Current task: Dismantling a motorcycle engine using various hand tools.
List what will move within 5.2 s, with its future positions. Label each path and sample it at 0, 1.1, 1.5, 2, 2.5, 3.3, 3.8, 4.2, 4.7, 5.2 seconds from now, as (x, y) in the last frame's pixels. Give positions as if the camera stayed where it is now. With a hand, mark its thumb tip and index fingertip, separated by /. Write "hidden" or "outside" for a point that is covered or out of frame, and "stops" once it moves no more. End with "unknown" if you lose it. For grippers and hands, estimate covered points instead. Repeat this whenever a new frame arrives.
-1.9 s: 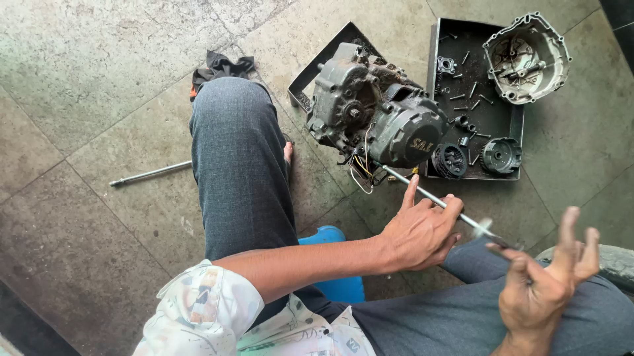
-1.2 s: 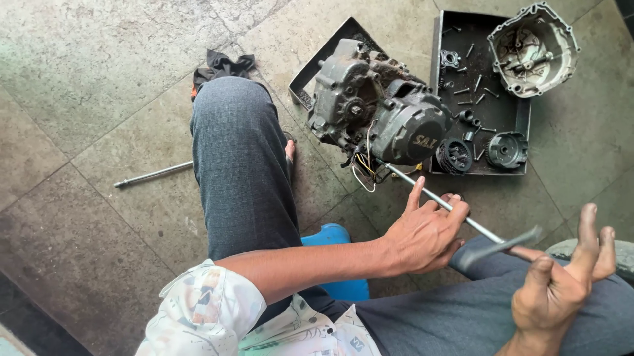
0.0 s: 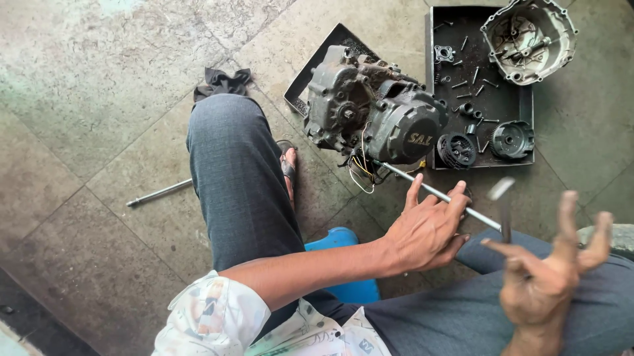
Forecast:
left hand: (461, 242)/(464, 198) (460, 242)/(465, 203) (456, 240)/(461, 205) (455, 238)/(460, 203) (456, 238)/(463, 202) (459, 235)/(465, 194) (462, 237)/(469, 193) (466, 233)/(472, 192) (463, 229)/(473, 191) (469, 232)/(474, 191)
right hand: (510, 251)/(495, 238) (550, 268)/(504, 245) (562, 281)/(489, 246) (559, 275)/(490, 237) (563, 278)/(495, 250) (571, 248)/(520, 201) (565, 254)/(524, 212) (539, 257)/(507, 222) (539, 262)/(498, 218) (543, 265)/(504, 230)

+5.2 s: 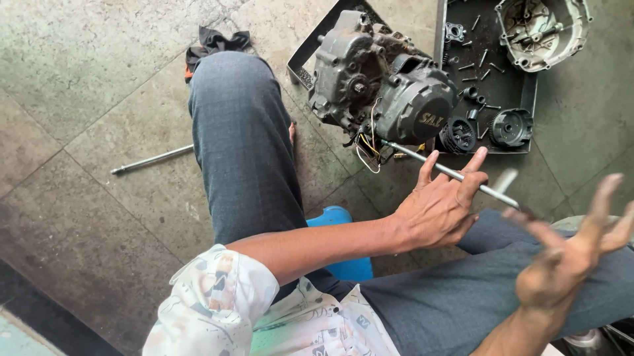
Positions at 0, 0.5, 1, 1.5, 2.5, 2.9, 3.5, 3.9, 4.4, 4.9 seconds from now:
left hand: (471, 217)/(483, 176) (472, 215)/(482, 176) (470, 214)/(483, 174) (468, 214)/(482, 176) (472, 211)/(483, 175) (474, 213)/(487, 168) (475, 211)/(488, 168) (475, 214)/(494, 172) (475, 212)/(498, 172) (476, 211)/(501, 170)
right hand: (558, 254)/(511, 217) (576, 261)/(515, 217) (586, 269)/(517, 218) (555, 252)/(514, 199) (582, 254)/(512, 201) (560, 240)/(527, 208) (581, 270)/(523, 226) (611, 244)/(530, 197) (580, 247)/(531, 210) (577, 276)/(519, 225)

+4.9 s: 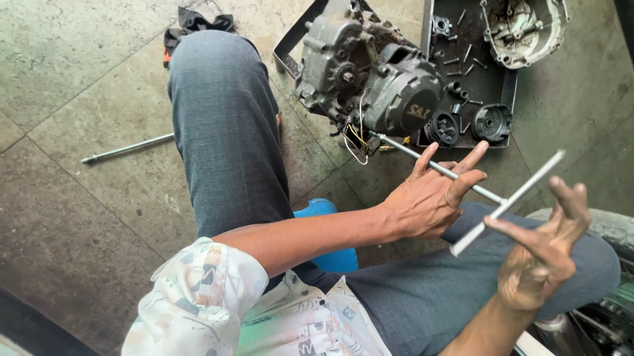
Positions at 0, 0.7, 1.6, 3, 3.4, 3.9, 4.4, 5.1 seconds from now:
long T-handle socket wrench: (451, 175) (450, 173) (453, 169) (466, 183) (451, 176) (438, 177) (432, 205) (409, 216)
long dark engine bolt: hidden hidden hidden (384, 140) (395, 153) (406, 167) (415, 178) (447, 168)
left hand: (454, 212)/(481, 173) (453, 212)/(481, 170) (461, 209)/(484, 165) (487, 236)/(500, 207) (478, 224)/(486, 190) (462, 216)/(481, 171) (460, 256)/(473, 216) (427, 263)/(445, 226)
right hand: (547, 274)/(496, 225) (539, 271)/(488, 216) (572, 251)/(509, 213) (372, 132)/(377, 132) (370, 129)/(376, 130) (378, 134)/(399, 140) (439, 167)/(446, 171) (455, 168)/(459, 171)

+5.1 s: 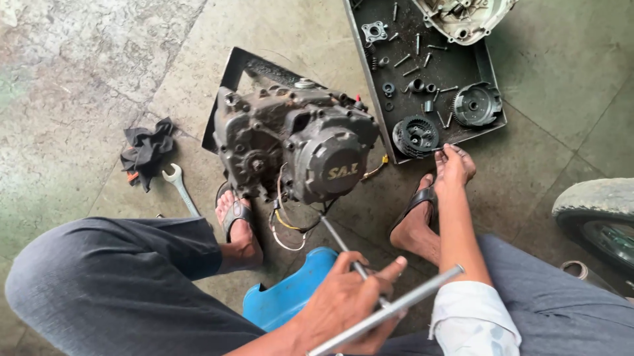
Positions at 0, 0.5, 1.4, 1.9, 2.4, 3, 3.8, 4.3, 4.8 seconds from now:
long T-handle socket wrench: (359, 269) (356, 245) hidden hidden (344, 229) (386, 258) (455, 197) (452, 192) (444, 179)
long dark engine bolt: (436, 149) (429, 152) (363, 17) (353, 19) hidden hidden hidden hidden hidden
left hand: (395, 315)/(398, 271) (396, 281)/(392, 250) unknown
right hand: (444, 146)/(449, 147) (435, 150)/(440, 151) (355, 23)/(358, 21) (356, 30)/(359, 19) (397, 46)/(399, 52) (421, 287)/(398, 257) (477, 203)/(478, 204) (483, 199)/(482, 199) (484, 182)/(473, 184)

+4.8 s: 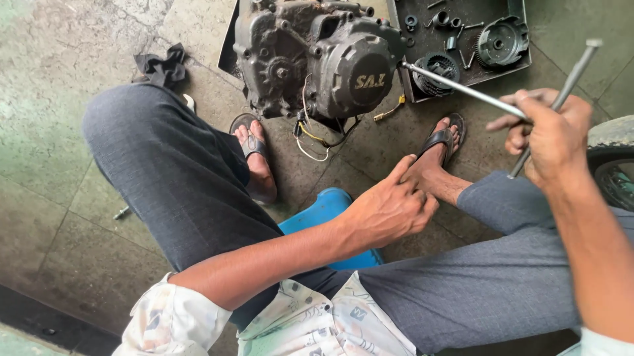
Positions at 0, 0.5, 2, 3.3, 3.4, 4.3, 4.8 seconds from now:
long T-handle socket wrench: (477, 95) (473, 95) (483, 100) (492, 88) (499, 85) (469, 121) (466, 132)
left hand: (414, 215)/(420, 196) (414, 221)/(419, 200) (409, 217)/(416, 195) (433, 192)/(442, 171) (432, 196)/(439, 179) (460, 163)/(501, 104) (465, 176)/(493, 109)
right hand: (524, 92)/(510, 98) (498, 120)/(494, 118) (517, 114)/(504, 107) (554, 107)/(579, 75) (569, 104)/(589, 60) (568, 168)/(564, 158) (580, 147)/(537, 138)

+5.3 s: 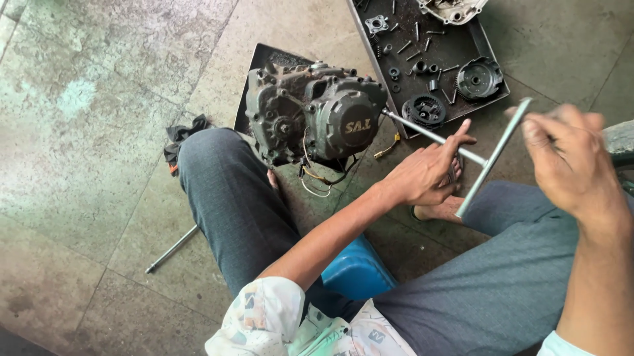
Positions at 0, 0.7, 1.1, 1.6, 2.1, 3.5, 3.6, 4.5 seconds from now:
left hand: (452, 185)/(466, 118) (457, 183)/(470, 137) (451, 183)/(465, 123) (452, 188)/(467, 122) (457, 179)/(453, 112) (459, 191)/(463, 122) (461, 187)/(466, 128) (461, 191)/(481, 157)
right hand: (529, 133)/(522, 129) (485, 176)/(471, 166) (493, 170)/(489, 163) (478, 172)/(467, 158) (485, 173)/(481, 171) (514, 160)/(505, 151) (524, 149)/(522, 136) (496, 191)/(478, 174)

